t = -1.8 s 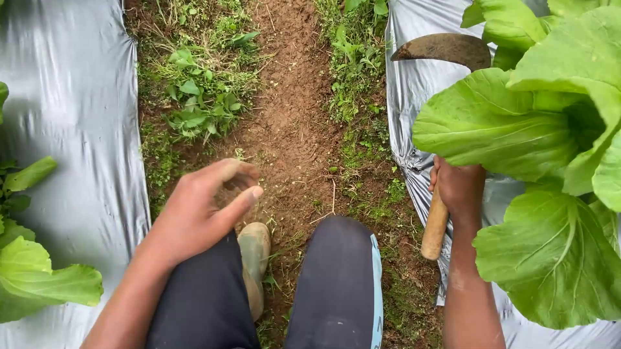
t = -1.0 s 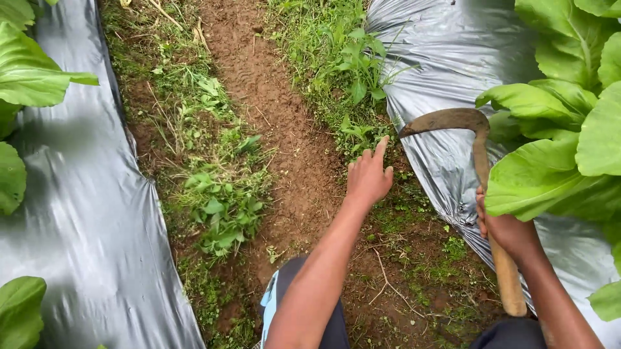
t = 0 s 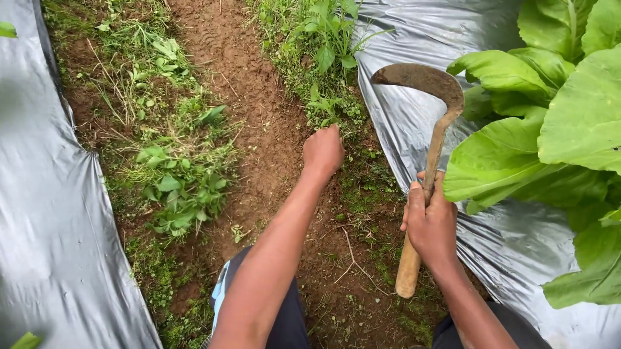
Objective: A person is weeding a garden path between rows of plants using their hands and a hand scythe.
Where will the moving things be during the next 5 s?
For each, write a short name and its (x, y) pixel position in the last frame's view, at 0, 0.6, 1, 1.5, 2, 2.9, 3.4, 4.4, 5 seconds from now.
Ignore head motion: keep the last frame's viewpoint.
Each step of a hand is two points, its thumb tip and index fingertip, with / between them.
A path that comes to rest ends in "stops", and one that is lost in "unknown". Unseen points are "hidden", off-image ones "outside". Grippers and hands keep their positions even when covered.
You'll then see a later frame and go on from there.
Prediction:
sickle with wooden handle: (434, 150) (404, 171) (409, 172) (420, 179) (413, 177) (406, 158) (409, 156) (397, 166) (416, 160)
left hand: (337, 143)/(335, 136) (330, 152)/(330, 146) (334, 153)/(333, 146) (334, 160)/(334, 152) (328, 163)/(327, 162) (327, 147)/(334, 133) (334, 153)/(342, 138) (341, 165)/(344, 156) (352, 136)/(334, 138)
right hand: (415, 188)/(413, 181) (406, 212)/(407, 199) (408, 213)/(408, 195) (412, 214)/(413, 199) (404, 202)/(414, 187) (399, 181)/(397, 171) (403, 180)/(400, 170) (394, 193)/(395, 178) (413, 187)/(415, 171)

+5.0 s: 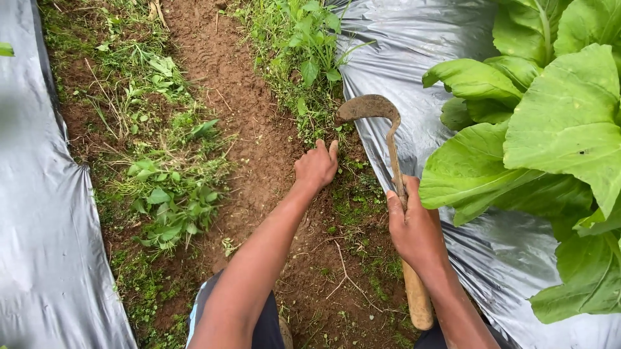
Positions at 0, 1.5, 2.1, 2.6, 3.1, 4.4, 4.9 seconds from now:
sickle with wooden handle: (396, 167) (379, 169) (387, 186) (414, 162) (420, 156) (415, 159) (411, 158)
left hand: (337, 145)/(322, 147) (336, 168)/(329, 175) (332, 182)/(329, 186) (339, 161)/(324, 165) (333, 165)/(332, 165) (320, 188)/(321, 188) (230, 207)/(225, 206)
right hand: (392, 195)/(396, 178) (376, 199)/(385, 178) (392, 217)/(397, 192) (410, 194)/(404, 205) (413, 189)/(405, 215) (410, 183)/(404, 174) (405, 186)/(407, 170)

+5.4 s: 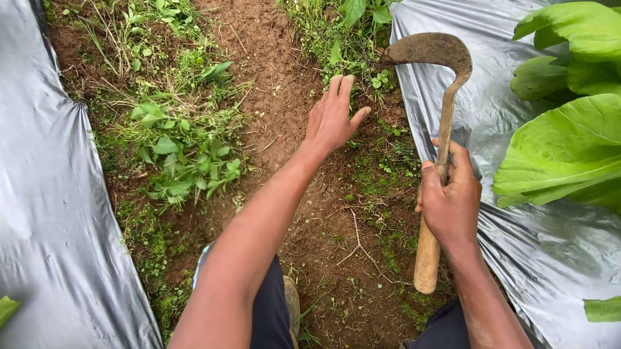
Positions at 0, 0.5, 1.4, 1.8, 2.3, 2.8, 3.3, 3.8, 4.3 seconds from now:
sickle with wooden handle: (445, 131) (407, 125) (399, 144) (421, 130) (462, 120) (490, 113) (490, 108) (492, 110) (487, 113)
left hand: (368, 107)/(351, 78) (352, 120)/(347, 115) (339, 125)/(339, 123) (342, 120)/(342, 115) (356, 88)/(351, 94) (324, 101)/(325, 117) (335, 122)/(328, 123) (316, 139)/(328, 139) (338, 130)/(328, 112)
right hand: (427, 163)/(433, 140) (396, 155)/(407, 133) (392, 169)/(401, 148) (407, 169)/(418, 140) (447, 155)/(459, 127) (469, 147)/(495, 121) (477, 134)/(483, 119) (478, 135)/(490, 117) (474, 135)/(485, 117)

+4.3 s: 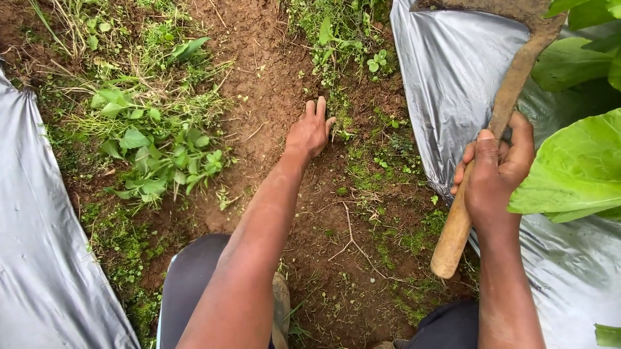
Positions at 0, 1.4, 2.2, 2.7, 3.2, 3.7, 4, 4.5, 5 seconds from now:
sickle with wooden handle: (503, 107) (501, 105) (498, 108) (496, 105) (495, 107) (494, 106) (495, 104) (484, 107) (489, 99)
left hand: (331, 118)/(319, 97) (314, 135)/(329, 129) (231, 153)/(241, 159) (198, 180)/(195, 178) (354, 152)/(336, 128) (334, 130)/(326, 155) (257, 165)/(248, 164) (238, 129)/(228, 94) (223, 147)/(215, 106)
right hand: (486, 132)/(500, 110) (483, 129)/(491, 114) (479, 136)/(484, 121) (477, 137)/(478, 124) (479, 133)/(482, 123) (478, 133)/(480, 115) (477, 132)/(478, 115) (478, 138)/(488, 115) (470, 134)/(481, 125)

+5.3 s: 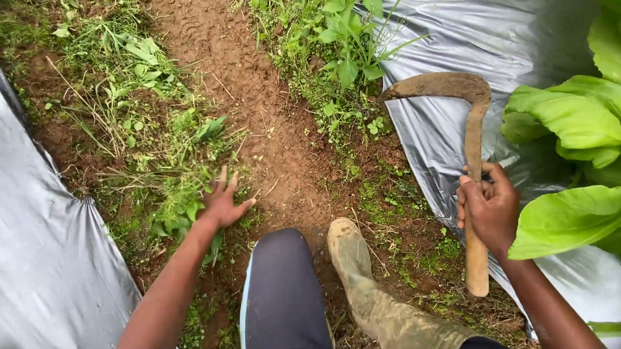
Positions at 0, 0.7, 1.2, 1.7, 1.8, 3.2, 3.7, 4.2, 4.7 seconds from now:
sickle with wooden handle: (474, 153) (444, 163) (421, 171) (435, 169) (438, 169) (496, 146) (489, 149) (472, 157) (482, 169)
small pale green weed sprig: (331, 111) (331, 111) (352, 112) (355, 118) (355, 119) (369, 114) (313, 120) (224, 180) hidden
left hand: (256, 201)/(237, 171) (369, 112)/(348, 102) (361, 118)/(358, 126) (359, 123)/(357, 129) (359, 123)/(357, 129) (383, 122)/(377, 118) (321, 118)/(321, 129) (233, 208)/(240, 194) (247, 206)/(246, 191)
right hand: (463, 180)/(463, 176) (429, 190)/(427, 183) (410, 199)/(408, 189) (421, 200)/(421, 188) (420, 199)/(419, 187) (478, 175)/(475, 169) (475, 177)/(470, 168) (484, 173)/(479, 165) (491, 164)/(486, 158)

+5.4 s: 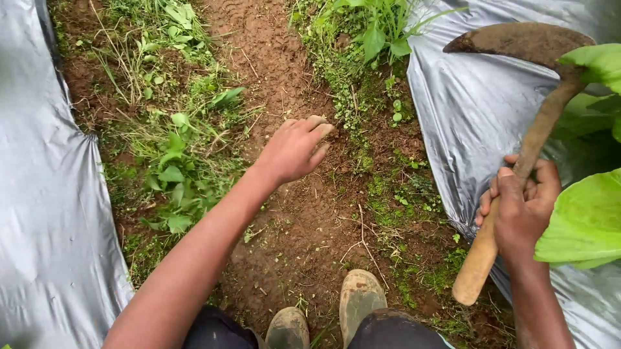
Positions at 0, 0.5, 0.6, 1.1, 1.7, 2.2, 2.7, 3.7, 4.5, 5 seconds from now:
sickle with wooden handle: (534, 141) (525, 119) (525, 114) (441, 134) (461, 133) (441, 139) (428, 139) (426, 132) (447, 123) (436, 120)
leafy weed clump with grass blades: (381, 27) (381, 27) (367, 25) (339, 75) (334, 71) (331, 71) (330, 73) (341, 78) (331, 88) (335, 71)
left hand: (327, 147)/(334, 128) (384, 77)/(409, 43) (385, 73)/(385, 51) (363, 75)/(364, 76) (359, 74)/(356, 75) (356, 73)/(354, 77) (349, 73)/(353, 75) (351, 85)/(354, 86) (361, 102)/(359, 97) (344, 70)/(347, 68)
right hand: (504, 169)/(508, 163) (495, 152)/(499, 145) (498, 145)/(500, 134) (424, 161)/(427, 150) (429, 161)/(436, 144) (420, 167)/(423, 155) (412, 166)/(413, 153) (411, 156)/(411, 142) (424, 151)/(432, 130) (416, 146)/(423, 127)

